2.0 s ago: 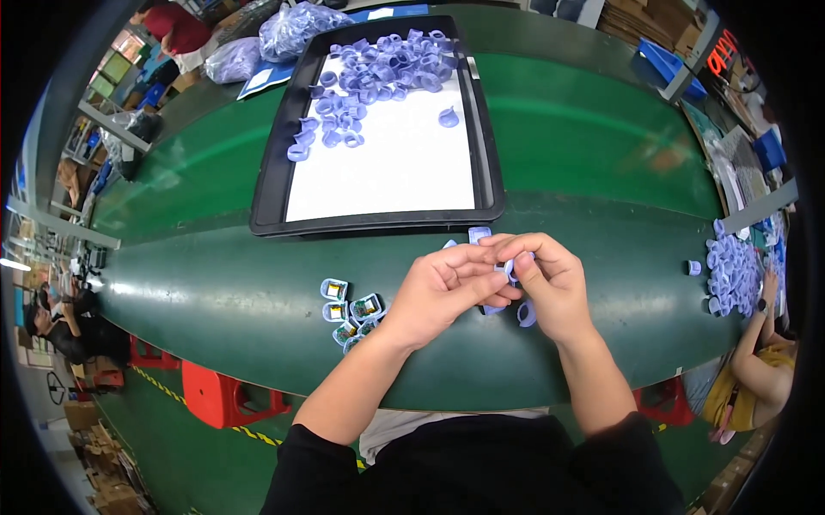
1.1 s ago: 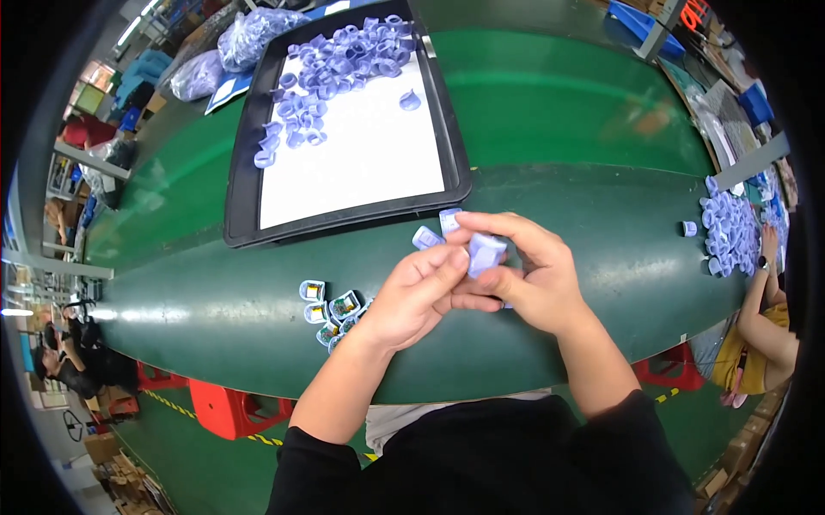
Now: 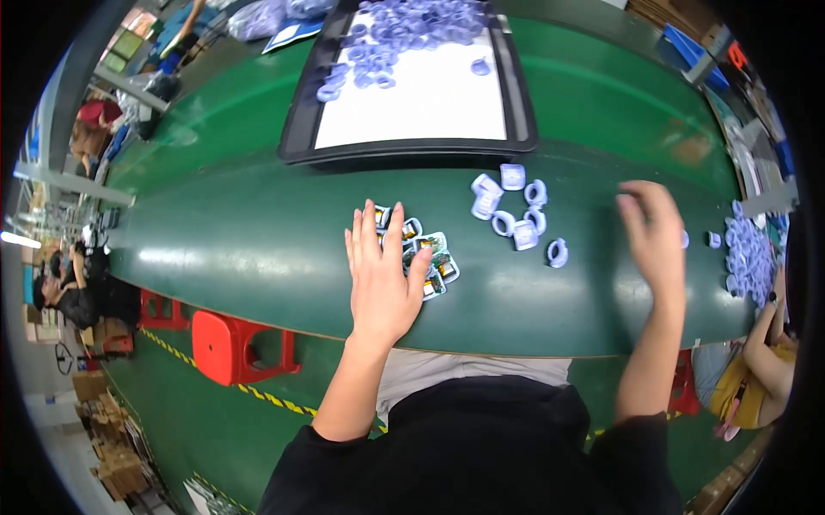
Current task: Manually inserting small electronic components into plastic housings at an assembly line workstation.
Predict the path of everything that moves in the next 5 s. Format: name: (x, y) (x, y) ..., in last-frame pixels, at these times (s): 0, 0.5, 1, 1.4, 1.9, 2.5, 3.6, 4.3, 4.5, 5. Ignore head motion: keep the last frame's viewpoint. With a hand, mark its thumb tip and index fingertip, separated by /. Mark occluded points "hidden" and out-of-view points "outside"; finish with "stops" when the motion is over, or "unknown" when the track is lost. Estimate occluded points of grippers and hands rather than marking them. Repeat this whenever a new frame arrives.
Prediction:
lavender ring-shaped cover: (535, 193) (552, 195) (562, 195) (563, 163) (574, 169) (570, 163) (569, 173) (535, 194) (522, 200) (518, 199)
lavender housing with circuit board: (380, 216) (380, 216) (413, 207) (545, 166) (513, 163) (547, 138) (549, 154) (583, 147) (590, 158) (604, 170)
left hand: (426, 254)/(396, 210) (379, 222)/(363, 206) (407, 210)/(399, 194) (527, 183)/(530, 167) (527, 171)/(536, 153) (513, 164)/(531, 155) (516, 173)/(538, 160) (512, 185)/(529, 166) (505, 194)/(528, 169) (504, 183)/(518, 173)
right hand: (626, 205)/(629, 192) (562, 195)/(554, 183) (575, 194)/(559, 181) (575, 171)/(565, 144) (579, 173)/(579, 148) (581, 170)/(567, 140) (583, 179)/(566, 144) (545, 198)/(545, 170) (535, 204)/(536, 176) (532, 202)/(514, 174)

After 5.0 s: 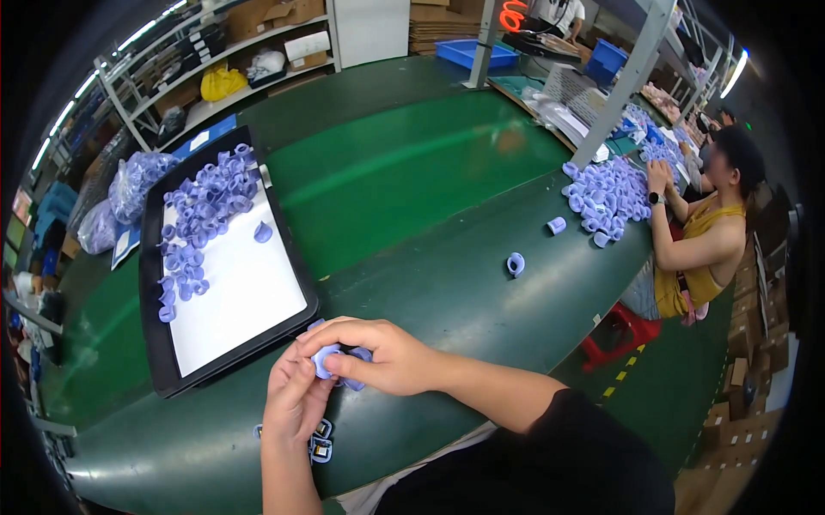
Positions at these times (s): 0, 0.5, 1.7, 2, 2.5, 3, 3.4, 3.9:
lavender ring-shaped cover: (326, 360) (339, 351) (332, 355) (340, 357) (337, 352) (348, 335) (355, 342) (356, 342)
lavender housing with circuit board: (324, 363) (338, 354) (330, 356) (338, 359) (337, 356) (347, 338) stops
left hand: (304, 360)/(321, 332) (318, 359)/(317, 352) (327, 361)/(331, 340) (336, 359)/(340, 335) (323, 355)/(341, 335) (331, 350)/(342, 325) (336, 352)/(344, 336) (340, 353)/(358, 339)
right hand: (331, 366)/(307, 349) (330, 358)/(313, 356) (339, 355)/(316, 343) (339, 347)/(320, 346) (348, 338)/(324, 324) (351, 324)/(333, 326) (346, 344)/(325, 339) (346, 339)/(330, 329)

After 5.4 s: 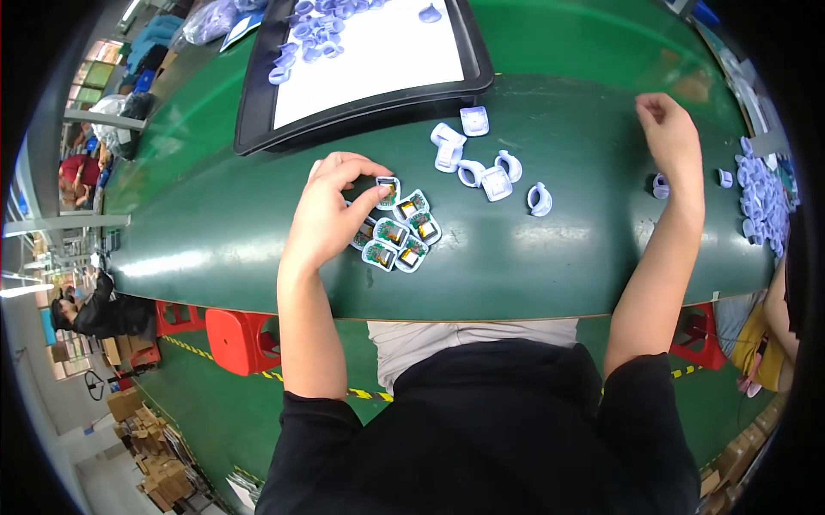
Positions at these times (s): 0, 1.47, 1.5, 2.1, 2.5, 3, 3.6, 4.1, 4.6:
lavender ring-shaped cover: (509, 165) (535, 104) (533, 105) (501, 123) (501, 116) (503, 127) (513, 125) (499, 121) (496, 118)
lavender housing with circuit board: (387, 192) (470, 107) (469, 109) (481, 109) (482, 106) (482, 105) (509, 105) (530, 101) (523, 102)
left hand: (381, 188)/(382, 174) (463, 120)/(493, 102) (463, 121)/(494, 102) (468, 122)/(497, 97) (475, 122)/(496, 85) (476, 127)/(491, 110) (493, 161)/(488, 126) (465, 141)/(471, 120) (449, 129)/(467, 120)
right hand: (637, 110)/(639, 105) (557, 89)/(527, 102) (561, 87)/(526, 102) (532, 104)/(504, 117) (536, 101)/(511, 107) (518, 133)/(492, 112) (510, 129)/(490, 127) (491, 127)/(471, 100) (490, 122)/(462, 99)

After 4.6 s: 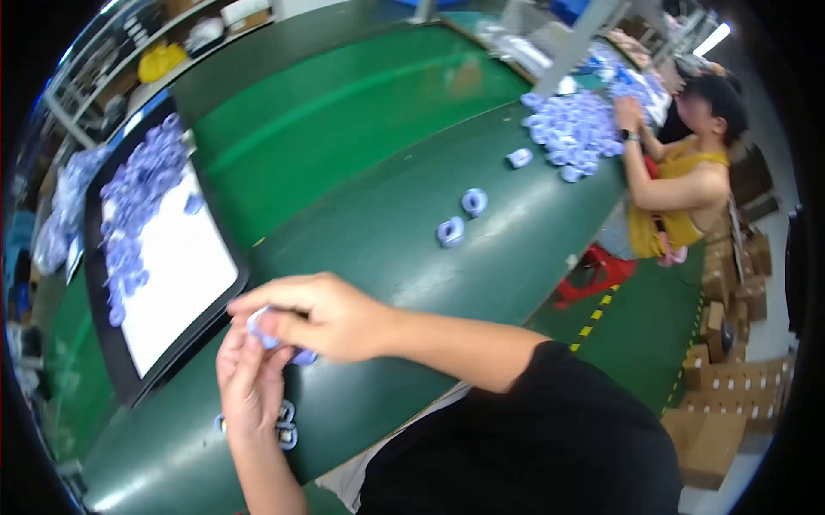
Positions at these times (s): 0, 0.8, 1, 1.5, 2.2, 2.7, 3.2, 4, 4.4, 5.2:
lavender ring-shaped cover: (263, 327) (287, 314) (278, 319) (295, 318) (386, 215) (406, 207) (426, 199) stops
lavender housing with circuit board: (260, 328) (285, 317) (276, 314) (292, 315) (386, 215) (406, 207) (426, 199) stops
lavender ring-shaped cover: (304, 357) (304, 357) (304, 357) (304, 357) (304, 357) (304, 357) (305, 356) (312, 340) (278, 299) (260, 300)
lavender housing with circuit board: (220, 418) (220, 418) (220, 418) (220, 418) (228, 421) (234, 422) (208, 422) (252, 325) (234, 329) (254, 330)
left hand: (249, 331)/(261, 307) (281, 329)/(281, 295) (275, 334)/(281, 301) (287, 331)/(306, 300) (188, 315)/(207, 304) (232, 398)/(220, 396) (213, 399)/(205, 399) (264, 303)/(261, 276) (243, 317)/(245, 290) (248, 322)/(260, 286)
right hand: (266, 322)/(241, 308) (287, 302)/(271, 307) (283, 322)/(258, 311) (287, 318)/(275, 305) (366, 231)/(383, 216) (401, 196)/(404, 186) (337, 330)/(325, 312) (346, 320)/(325, 295) (302, 289)/(313, 276) (303, 270)/(284, 238)

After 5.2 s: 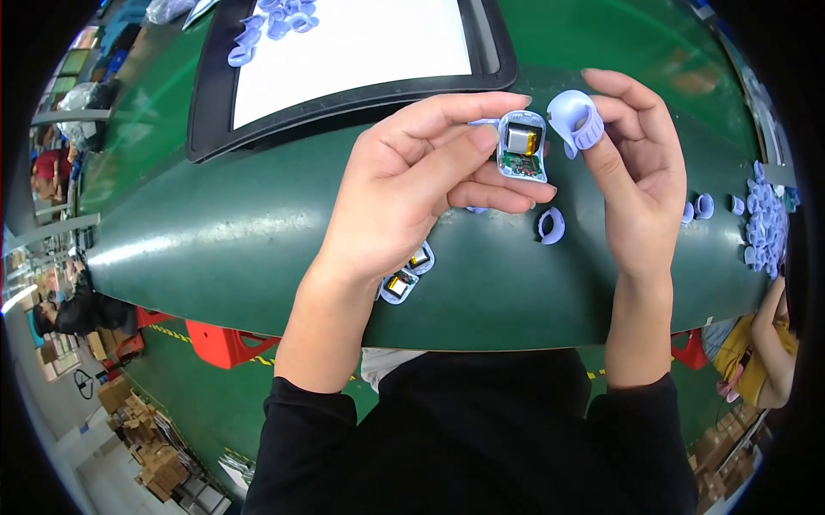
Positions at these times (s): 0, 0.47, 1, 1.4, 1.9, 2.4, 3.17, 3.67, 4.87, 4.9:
lavender ring-shaped cover: (575, 121) (536, 143) (552, 142) (561, 141) (571, 159) (570, 160) (568, 162) (576, 158) (566, 151) (549, 147)
lavender housing with circuit board: (522, 147) (523, 153) (552, 149) (559, 144) (572, 159) (571, 161) (570, 162) (574, 160) (567, 151) (551, 147)
left hand: (481, 130)/(514, 103) (496, 127)/(528, 105) (524, 130)/(551, 105) (533, 124)/(556, 106) (551, 145)/(550, 139) (563, 170)/(538, 147) (551, 156)/(552, 155) (549, 143)/(561, 158) (550, 166)/(559, 159) (540, 163)/(551, 159)
right hand: (589, 128)/(584, 80) (567, 148)/(555, 110) (576, 140)/(576, 111) (581, 136)/(579, 103) (586, 140)/(564, 121) (576, 143)/(566, 139) (591, 136)/(561, 118) (609, 138)/(576, 105) (590, 154)/(561, 136) (575, 148)/(546, 132)

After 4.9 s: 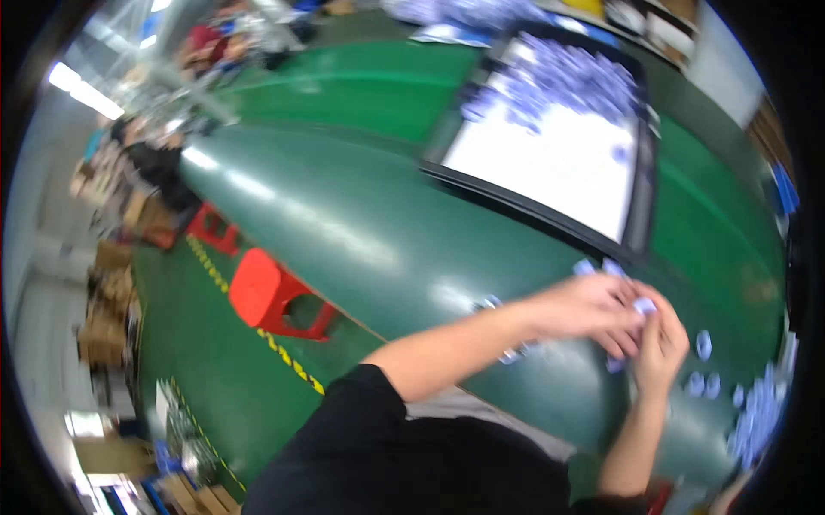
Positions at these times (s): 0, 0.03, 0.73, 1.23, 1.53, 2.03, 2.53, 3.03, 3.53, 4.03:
lavender ring-shaped cover: (643, 306) (636, 300) (658, 300) (671, 317) (678, 326) (688, 340) (688, 340) (688, 340) hidden hidden
lavender housing with circuit board: (643, 306) (636, 300) (658, 300) (671, 317) (678, 326) (688, 340) (688, 340) (688, 340) hidden hidden
lavender ring-shaped cover: (612, 268) (612, 268) (612, 268) (612, 268) (612, 268) (612, 279) (634, 286) (645, 283) (651, 286) (649, 289)
lavender housing with circuit board: hidden hidden hidden (478, 309) (487, 306) (501, 300) (568, 278) (609, 294) (611, 292) (618, 293)
left hand: (633, 311)/(636, 310) (629, 307)/(632, 308) (612, 274)/(610, 284) (538, 241)/(539, 230) (498, 328)/(498, 280) (518, 304)/(530, 277) (569, 277)/(570, 267) (607, 289)/(616, 278) (604, 273)/(618, 272) (605, 273)/(626, 269)
right hand: (654, 314)/(642, 297) (646, 307)/(634, 290) (651, 291)/(652, 284) (693, 311)/(696, 305) (647, 287)/(648, 274) (610, 298)/(615, 283) (629, 292)/(635, 281) (648, 288)/(649, 268) (656, 292)/(659, 265) (657, 294)/(659, 263)

